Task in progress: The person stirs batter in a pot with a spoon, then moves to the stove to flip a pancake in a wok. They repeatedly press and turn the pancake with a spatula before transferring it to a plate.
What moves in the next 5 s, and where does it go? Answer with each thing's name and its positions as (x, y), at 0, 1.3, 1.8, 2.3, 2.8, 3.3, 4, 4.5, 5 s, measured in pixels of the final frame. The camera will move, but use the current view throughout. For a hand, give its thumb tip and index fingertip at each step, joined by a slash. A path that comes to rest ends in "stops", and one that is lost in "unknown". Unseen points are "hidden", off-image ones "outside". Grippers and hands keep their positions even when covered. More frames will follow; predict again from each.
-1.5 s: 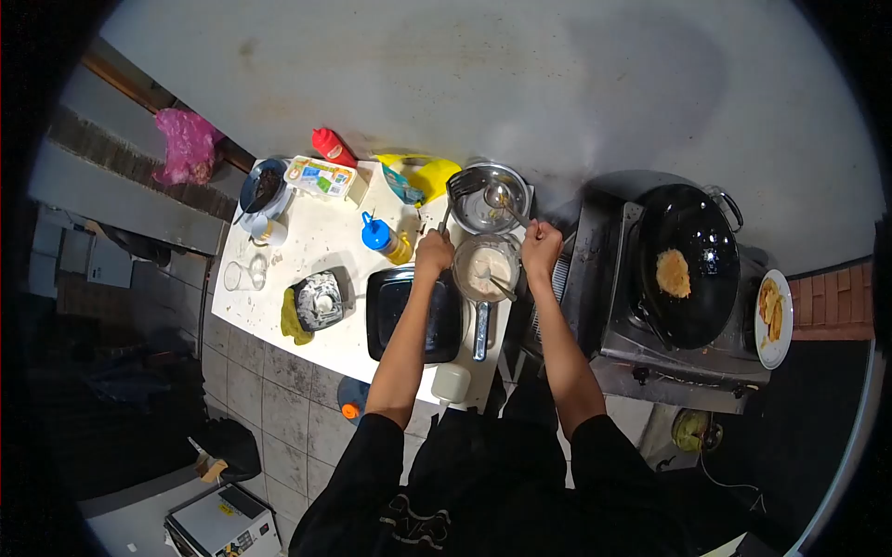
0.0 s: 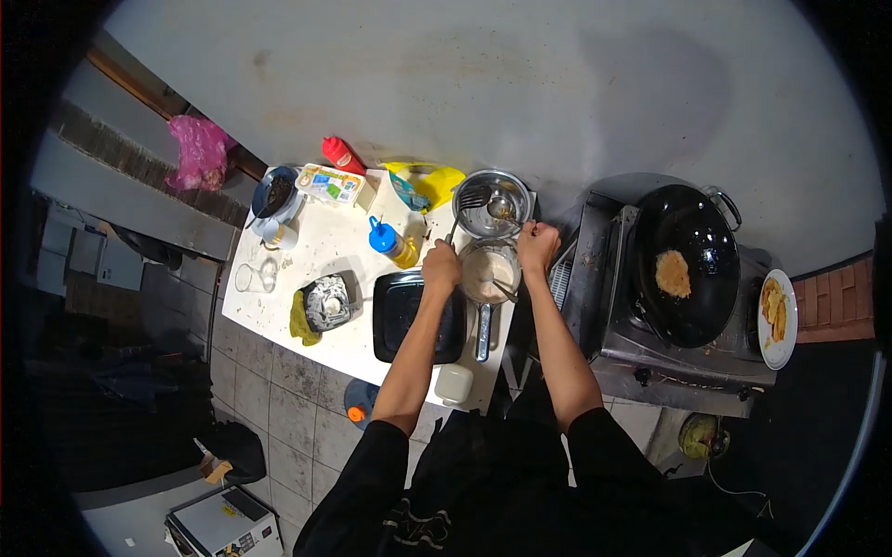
slotted metal spatula: (459, 213) (569, 229) (754, 313) (737, 298) (762, 314) (731, 293) (705, 285) stops
left hand: (455, 249)/(442, 251) (546, 284)/(560, 313) (659, 351)/(647, 347) (659, 340)/(648, 333) (666, 346)/(653, 338) (669, 337)/(656, 328) (664, 349)/(652, 341) (659, 342)/(644, 337) (661, 340)/(647, 333)
right hand: (528, 221)/(528, 229) (545, 289)/(535, 280) (747, 354)/(735, 358) (754, 329)/(745, 321) (802, 328)/(766, 331) (744, 286)/(724, 291) (731, 278)/(721, 280) (723, 280)/(715, 282) (720, 281)/(717, 288)

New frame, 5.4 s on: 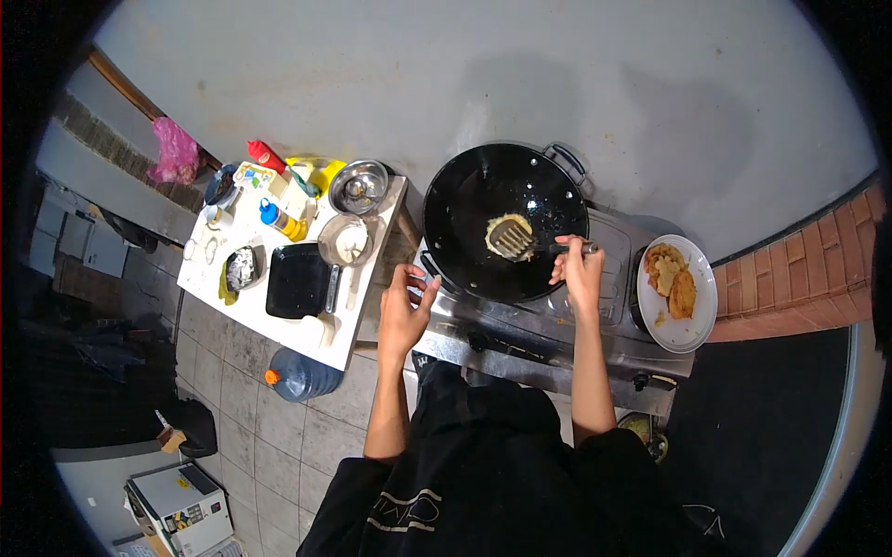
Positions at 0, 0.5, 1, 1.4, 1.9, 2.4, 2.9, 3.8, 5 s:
slotted metal spatula: (538, 246) (559, 237) (529, 242) (530, 244) (564, 231) (547, 237) (537, 240) (514, 191) (538, 240)
golden pancake: (509, 237) (498, 232) (495, 228) (501, 229) (498, 228) (496, 231) (487, 215) (477, 202) (503, 236)
right hand: (572, 237)/(556, 241) (586, 223)/(579, 230) (561, 238)/(550, 243) (561, 244)/(553, 248) (580, 216)/(585, 234) (571, 213)/(573, 233) (574, 230)/(561, 236) (519, 158)/(530, 171) (582, 234)/(573, 246)

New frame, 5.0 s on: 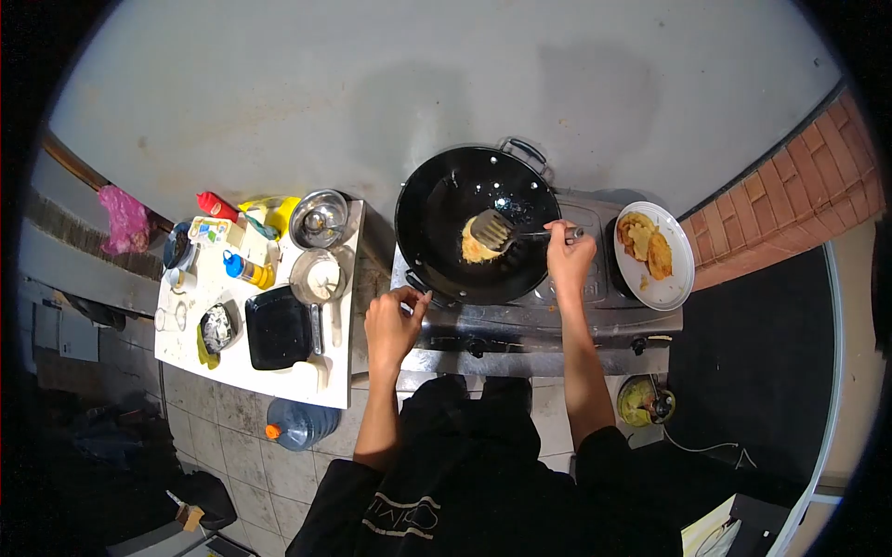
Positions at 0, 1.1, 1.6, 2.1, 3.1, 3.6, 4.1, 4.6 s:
right hand: (559, 221)/(552, 235) (533, 240)/(527, 247) (533, 245)/(531, 252) (537, 228)/(526, 243) (540, 231)/(529, 243) (539, 228)/(536, 240) (544, 217)/(539, 233) (544, 225)/(541, 236)

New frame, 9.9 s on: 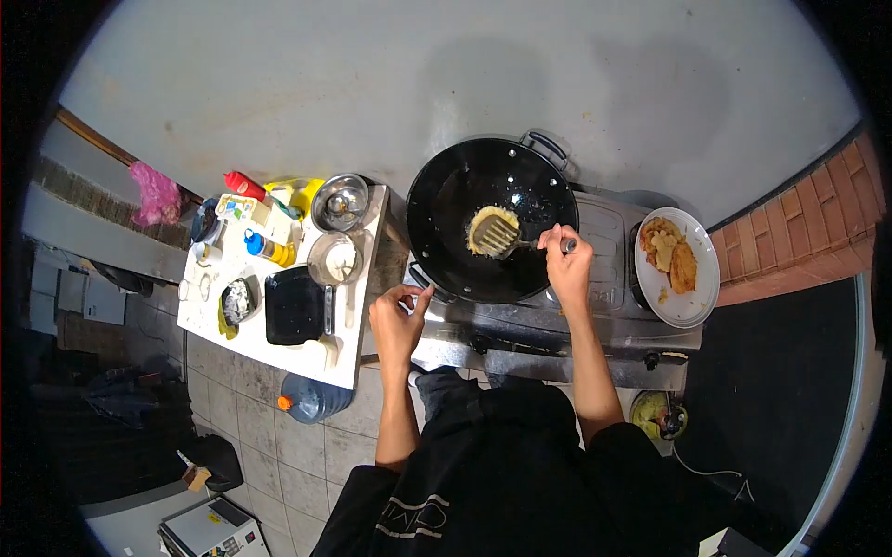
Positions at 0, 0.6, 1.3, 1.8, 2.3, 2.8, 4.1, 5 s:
right hand: (552, 226)/(545, 246) (564, 229)/(550, 246) (548, 215)/(539, 232) (548, 212)/(540, 231) (552, 212)/(543, 231) (561, 209)/(549, 227) (561, 211)/(553, 231) (555, 217)/(547, 233)

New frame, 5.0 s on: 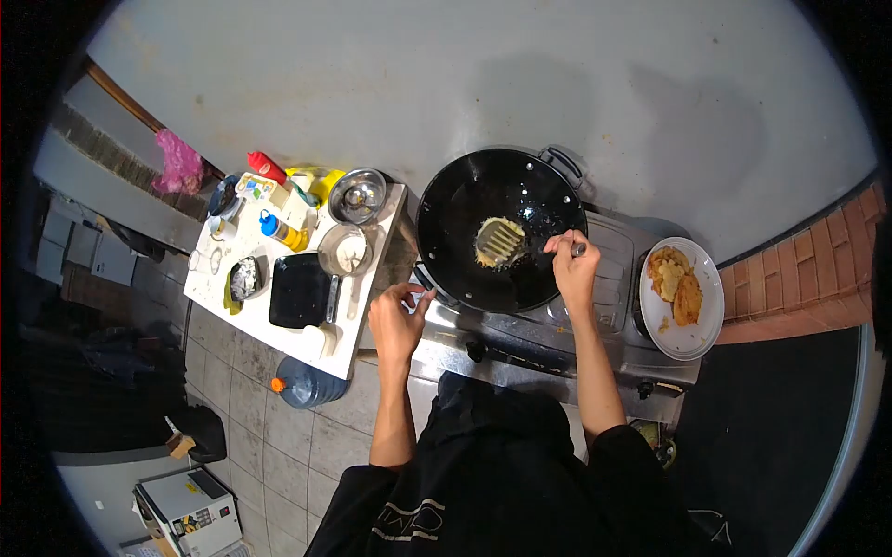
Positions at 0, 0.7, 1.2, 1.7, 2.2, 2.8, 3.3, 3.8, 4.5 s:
right hand: (564, 234)/(554, 249) (563, 230)/(553, 250) (563, 230)/(552, 251) (564, 231)/(552, 251) (564, 233)/(552, 252) (565, 233)/(552, 253) (567, 232)/(555, 252) (583, 229)/(567, 246) (561, 246)/(547, 261)

